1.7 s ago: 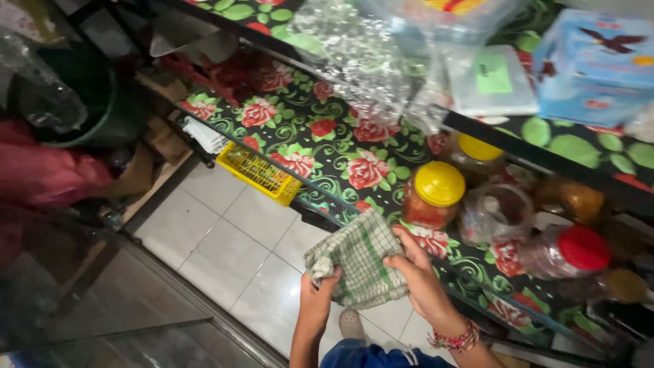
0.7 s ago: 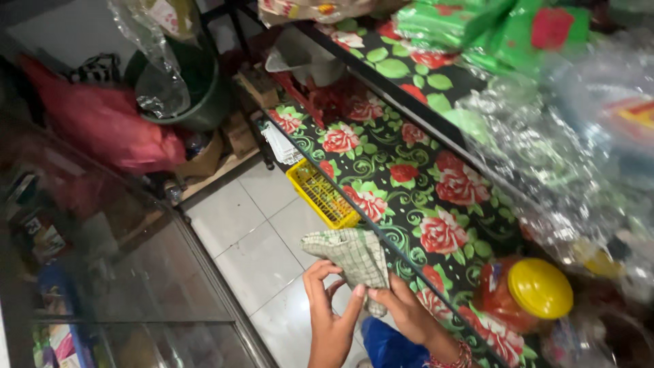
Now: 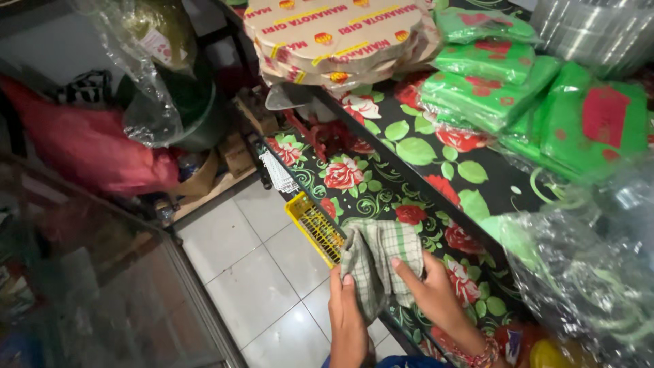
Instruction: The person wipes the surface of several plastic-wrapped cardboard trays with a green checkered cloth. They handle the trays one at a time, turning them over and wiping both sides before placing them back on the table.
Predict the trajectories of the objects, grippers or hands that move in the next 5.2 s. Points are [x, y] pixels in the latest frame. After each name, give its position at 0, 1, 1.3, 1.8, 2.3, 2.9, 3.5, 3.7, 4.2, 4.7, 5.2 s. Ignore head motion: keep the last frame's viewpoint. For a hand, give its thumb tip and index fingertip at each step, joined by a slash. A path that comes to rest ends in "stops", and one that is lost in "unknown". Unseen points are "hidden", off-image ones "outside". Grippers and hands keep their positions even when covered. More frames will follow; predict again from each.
green checkered cloth: [380, 261] [309, 209] [291, 205] [317, 203] [376, 230] [402, 244] [387, 210] [387, 208] [369, 183] [345, 173] [306, 150]
plastic-wrapped scalloped cardboard tray: [335, 29] [335, 29] [335, 29] [335, 29] [335, 29] [341, 47] [321, 28] [322, 28] [316, 27] [305, 13] [323, 10]
plastic-wrapped scalloped cardboard tray: [332, 74] [332, 74] [332, 74] [332, 74] [332, 74] [312, 112] [290, 98] [288, 102] [285, 101] [281, 93] [296, 114]
plastic-wrapped square cardboard tray: [424, 41] [424, 41] hidden hidden hidden hidden hidden hidden [418, 61] [401, 51] [404, 53]
left hand: [346, 276]/[355, 256] [251, 205]/[272, 195] [236, 203]/[263, 177] [285, 195]/[294, 184] [264, 110]/[257, 77] [285, 49]/[288, 24] [282, 54]/[287, 27] [281, 62]/[281, 31] [255, 34]/[261, 16] [247, 27]/[242, 7] [253, 128]/[273, 123]
right hand: [394, 262]/[390, 251] [304, 210]/[311, 195] [262, 218]/[284, 182] [293, 219]/[328, 184] [365, 217]/[395, 186] [417, 209]/[469, 187] [375, 188]/[428, 148] [370, 185]/[429, 142] [355, 158]/[402, 116] [338, 147]/[360, 104] [285, 126]/[318, 75]

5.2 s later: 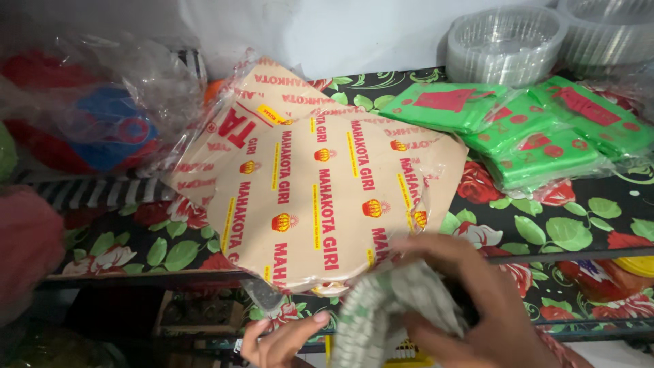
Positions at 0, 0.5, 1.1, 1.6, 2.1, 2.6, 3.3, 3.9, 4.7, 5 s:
green checkered cloth: [393, 312] [305, 243] [274, 219] stops
green bag pack with red cup print: [445, 104] [445, 104] [445, 104] [445, 104] [444, 106] [465, 111] [466, 125] [480, 135] [505, 121] [527, 115]
green bag pack with red print: [506, 123] [506, 123] [506, 123] [506, 123] [482, 143] hidden hidden hidden hidden hidden
green bag pack with red print: [542, 155] [542, 155] [542, 155] [535, 154] [507, 184] [502, 180] [520, 183] [538, 172] [526, 173] [528, 171]
left hand: [305, 348]/[314, 318] [254, 219]/[234, 197] [427, 308]/[424, 283] [505, 234]/[480, 191] [501, 224]/[469, 181] [495, 225]/[464, 186] [497, 224]/[466, 175] [555, 241]/[507, 188] [572, 285]/[559, 229] [434, 329]/[425, 289]
right hand: [413, 322]/[404, 246] [333, 237]/[332, 193] [463, 245]/[459, 203] [516, 204]/[524, 159] [479, 181]/[451, 111] [474, 209]/[452, 143] [494, 141]/[500, 109] [520, 159]/[529, 124] [547, 129]/[557, 86] [473, 223]/[466, 186]

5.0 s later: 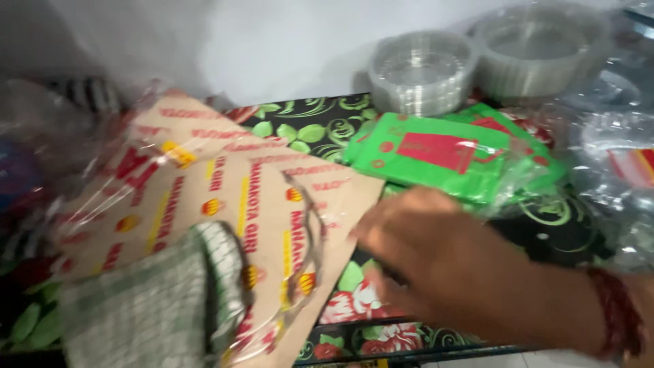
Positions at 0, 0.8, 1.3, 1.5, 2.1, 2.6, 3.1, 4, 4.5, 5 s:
green checkered cloth: [153, 302] [202, 304] [231, 303] [258, 302] [289, 266] [295, 319] [278, 237] [253, 225] [265, 262] [209, 260]
plastic-wrapped scalloped cardboard tray: [209, 245] [233, 260] [251, 253] [261, 251] [240, 256] [239, 286] [247, 328] [264, 290] [254, 292] [254, 292]
green bag pack with red print: [445, 207] [430, 211] stops
left hand: outside/[348, 336] outside/[134, 322] outside/[168, 325] [198, 347]/[171, 310] [91, 332]/[111, 270] [206, 351]/[158, 320] outside outside outside outside
right hand: [372, 279]/[361, 240] outside/[164, 316] outside/[194, 314] [336, 362]/[229, 319] [344, 335]/[256, 280] outside/[268, 347] [305, 301]/[256, 241] [242, 307]/[197, 231] [287, 343]/[201, 312] [231, 323]/[177, 306]

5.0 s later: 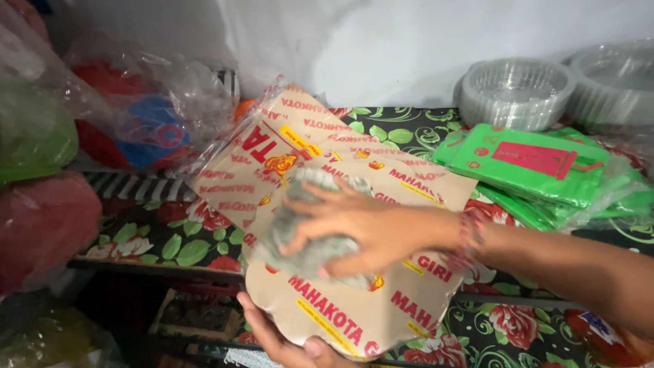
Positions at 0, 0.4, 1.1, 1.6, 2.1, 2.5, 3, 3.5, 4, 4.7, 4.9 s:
green checkered cloth: [312, 227] [397, 213] [359, 275] [369, 194] [346, 265] [400, 233] [348, 195] [341, 269] [423, 216] [328, 241] [375, 263]
plastic-wrapped scalloped cardboard tray: [353, 258] [365, 252] [367, 255] [369, 249] [364, 249] [363, 253] [371, 250] [359, 255] [361, 251] [358, 245] [360, 243]
left hand: [306, 338]/[243, 304] [339, 333]/[282, 309] [322, 322]/[282, 323] [357, 326]/[325, 316] [341, 326]/[282, 312] [324, 338]/[281, 321] [350, 344]/[288, 314] [335, 339]/[259, 334] [342, 337]/[293, 316] [342, 335]/[274, 309] [345, 336]/[274, 303]
right hand: [335, 278]/[292, 255] [398, 258]/[355, 211] [409, 341]/[327, 311] [383, 228]/[339, 196] [368, 339]/[304, 300] [433, 298]/[368, 258] [353, 236]/[310, 200] [368, 347]/[300, 306] [432, 271]/[385, 226] [346, 303]/[290, 267] [406, 319]/[348, 290]

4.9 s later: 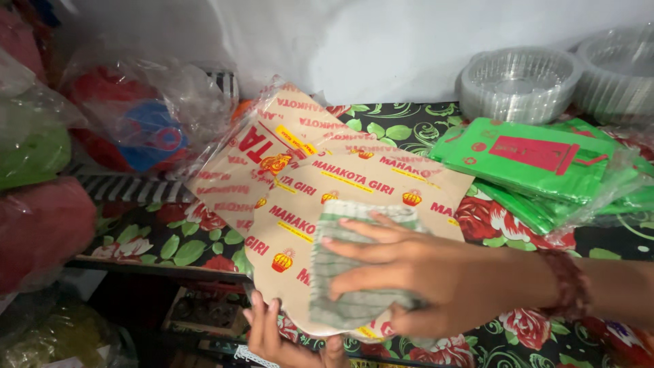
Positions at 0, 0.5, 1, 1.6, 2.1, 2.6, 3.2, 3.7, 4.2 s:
green checkered cloth: [366, 264] [415, 207] [448, 221] [514, 207] [488, 231] [377, 219] [364, 275] [333, 208] [378, 269]
plastic-wrapped scalloped cardboard tray: [356, 243] [351, 240] [359, 242] [381, 242] [380, 178] [340, 248] [349, 260] [352, 266] [348, 269]
left hand: [338, 337]/[269, 303] [307, 306]/[289, 273] [309, 298]/[295, 267] [354, 300]/[353, 262] [232, 273]/[253, 222] [259, 284]/[237, 248] [278, 303]/[238, 269] [283, 312]/[236, 295] [277, 320]/[230, 296]
right hand: [398, 321]/[338, 292] [440, 227]/[406, 222] [473, 248]/[433, 226] [530, 242]/[523, 204] [445, 310]/[430, 304] [381, 285]/[339, 243] [395, 335]/[340, 311] [333, 258]/[294, 218] [409, 342]/[337, 303]

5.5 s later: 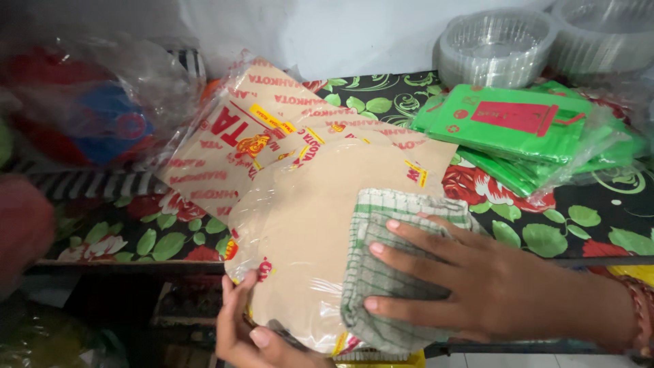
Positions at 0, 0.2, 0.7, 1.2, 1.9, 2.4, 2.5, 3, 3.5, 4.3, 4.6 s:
green checkered cloth: [407, 268] [418, 259] [460, 282] [562, 119] [397, 94] [387, 109] [399, 97] [440, 24] [343, 200] [386, 181] [333, 166]
plastic-wrapped scalloped cardboard tray: [335, 245] [344, 238] [360, 250] [336, 185] [338, 206] [353, 221] [352, 224] [361, 222] stops
left hand: [256, 328]/[235, 292] [258, 338]/[245, 295] [276, 325]/[260, 301] [240, 236]/[197, 220] [217, 173]/[207, 162] [269, 186]/[251, 166] [278, 191]/[261, 170] [274, 180]/[258, 161] [272, 176]/[260, 157] [246, 168]/[247, 148] [241, 169]/[211, 133]
right hand: [444, 328]/[375, 305] [435, 295]/[389, 287] [475, 333]/[440, 315] [528, 184]/[591, 77] [393, 113]/[383, 89] [404, 129]/[396, 99] [413, 106]/[409, 72] [458, 63]/[455, 0] [357, 257]/[346, 198] [366, 206]/[374, 191] [311, 172]/[323, 132]

